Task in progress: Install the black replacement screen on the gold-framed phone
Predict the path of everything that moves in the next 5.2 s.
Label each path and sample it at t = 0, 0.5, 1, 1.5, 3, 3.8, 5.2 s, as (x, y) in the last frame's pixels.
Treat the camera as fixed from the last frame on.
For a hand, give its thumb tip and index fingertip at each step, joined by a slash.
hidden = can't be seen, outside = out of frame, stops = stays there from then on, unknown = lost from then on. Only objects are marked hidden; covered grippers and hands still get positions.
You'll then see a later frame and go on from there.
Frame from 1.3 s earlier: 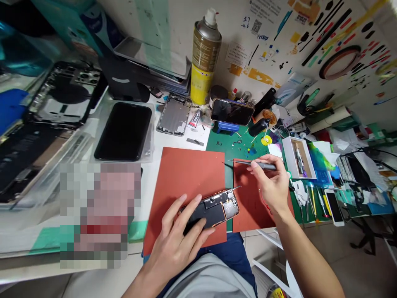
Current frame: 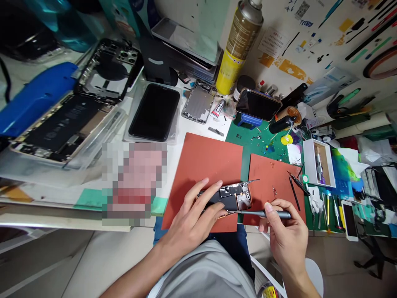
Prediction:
gray precision screwdriver: (265, 214) (259, 213) (262, 215) (263, 217) (267, 206) (256, 201) (260, 203)
right hand: (265, 206)/(270, 205) (260, 205)/(266, 205) (260, 207)/(267, 207) (258, 211)/(267, 211) (260, 202)/(265, 201) (251, 204)/(252, 200) (252, 200)/(250, 199)

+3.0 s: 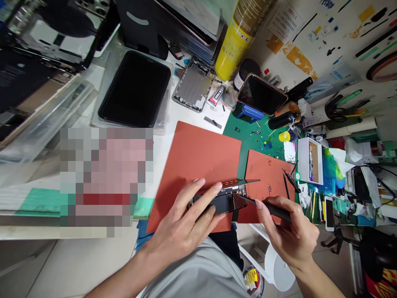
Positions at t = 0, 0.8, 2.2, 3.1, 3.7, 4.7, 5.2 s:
gray precision screwdriver: (268, 208) (259, 205) (263, 206) (271, 205) (269, 198) (270, 199) (265, 197)
right hand: (260, 204)/(266, 203) (253, 207)/(254, 203) (253, 202)/(252, 202) (262, 201)/(261, 202) (260, 193)/(262, 194) (257, 191)/(261, 196) (254, 196)/(255, 192)

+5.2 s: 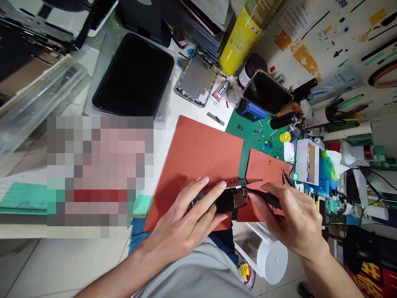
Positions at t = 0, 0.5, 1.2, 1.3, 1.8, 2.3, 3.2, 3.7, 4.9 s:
gray precision screwdriver: (269, 198) (271, 197) (271, 197) (271, 198) (272, 203) (269, 202) (261, 202) (260, 201) (285, 199)
right hand: (257, 197)/(260, 193) (257, 192)/(260, 191) (258, 190)/(258, 191) (258, 190)/(258, 192) (259, 196)/(260, 197) (254, 193)/(255, 194) (248, 197)/(249, 195) (249, 195)/(247, 195) (276, 193)/(280, 195)

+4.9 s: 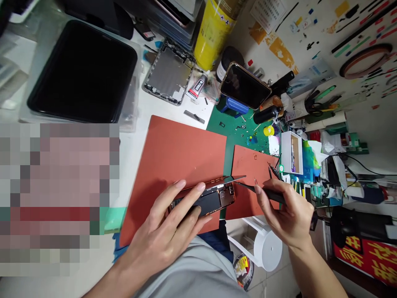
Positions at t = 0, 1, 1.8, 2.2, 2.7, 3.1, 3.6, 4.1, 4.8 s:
gray precision screwdriver: (268, 193) (264, 191) (260, 187) (260, 188) (258, 187) (260, 188) (264, 198) (262, 201) (261, 198)
right hand: (260, 188)/(263, 190) (254, 188)/(254, 185) (248, 183)/(249, 182) (247, 182)/(248, 184) (249, 188)/(247, 185) (249, 185)/(248, 186) (255, 196)/(257, 196) (251, 196)/(253, 197) (250, 194)/(249, 194)

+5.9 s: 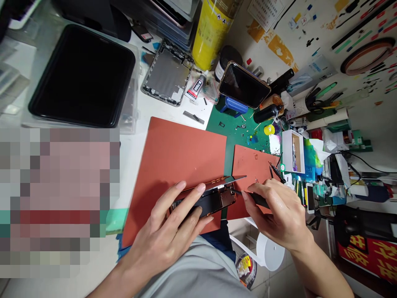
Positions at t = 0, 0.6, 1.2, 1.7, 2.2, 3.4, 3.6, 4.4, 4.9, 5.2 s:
gold-framed phone: (205, 203) (205, 203) (204, 201) (203, 199) (206, 202) (207, 208) (207, 206) (209, 204) (222, 231) (212, 282)
black replacement screen: (210, 185) (210, 185) (209, 184) (205, 183) (215, 189) (207, 202) (207, 203) (209, 202) (222, 230) (213, 281)
gray precision screwdriver: (260, 199) (259, 199) (300, 207) (270, 180) (267, 182) stops
left hand: (204, 214)/(202, 210) (205, 213)/(203, 208) (199, 212)/(202, 210) (194, 212)/(203, 205) (197, 213)/(210, 205) (192, 230)/(192, 203) (193, 228)/(193, 200) (194, 218)/(200, 191) (208, 248)/(202, 213) (175, 238)/(213, 218)
right hand: (250, 194)/(247, 197) (249, 195)/(246, 198) (289, 208)/(300, 203) (273, 184)/(270, 184) (251, 194)/(250, 179) (237, 215)/(226, 214) (237, 214)/(226, 211) (213, 249)/(201, 244) (243, 238)/(225, 211) (232, 270)/(215, 239)

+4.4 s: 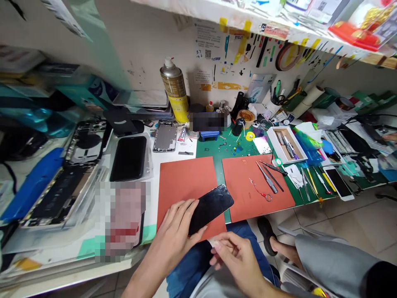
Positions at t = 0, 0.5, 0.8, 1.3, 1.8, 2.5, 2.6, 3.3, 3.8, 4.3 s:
gold-framed phone: (210, 210) (220, 228) (216, 269) (212, 257) (221, 248) (218, 245) (218, 245) (213, 244) stops
black replacement screen: (210, 209) (220, 227) (216, 267) (213, 256) (221, 247) (218, 244) (217, 244) (213, 243) stops
left hand: (202, 224)/(199, 202) (219, 248)/(203, 217) (179, 233)/(213, 220) (181, 233)/(214, 228) (185, 228)/(222, 224) (182, 227)/(219, 229) (181, 228)/(217, 225) (186, 225)/(214, 219) (186, 225)/(217, 224) (187, 225)/(214, 221)
right hand: (215, 244)/(211, 245) (225, 225)/(219, 211) (223, 252)/(213, 234) (217, 288)/(221, 232) (224, 265)/(231, 230) (223, 259)/(230, 227) (224, 257)/(231, 227) (222, 266)/(228, 232) stops

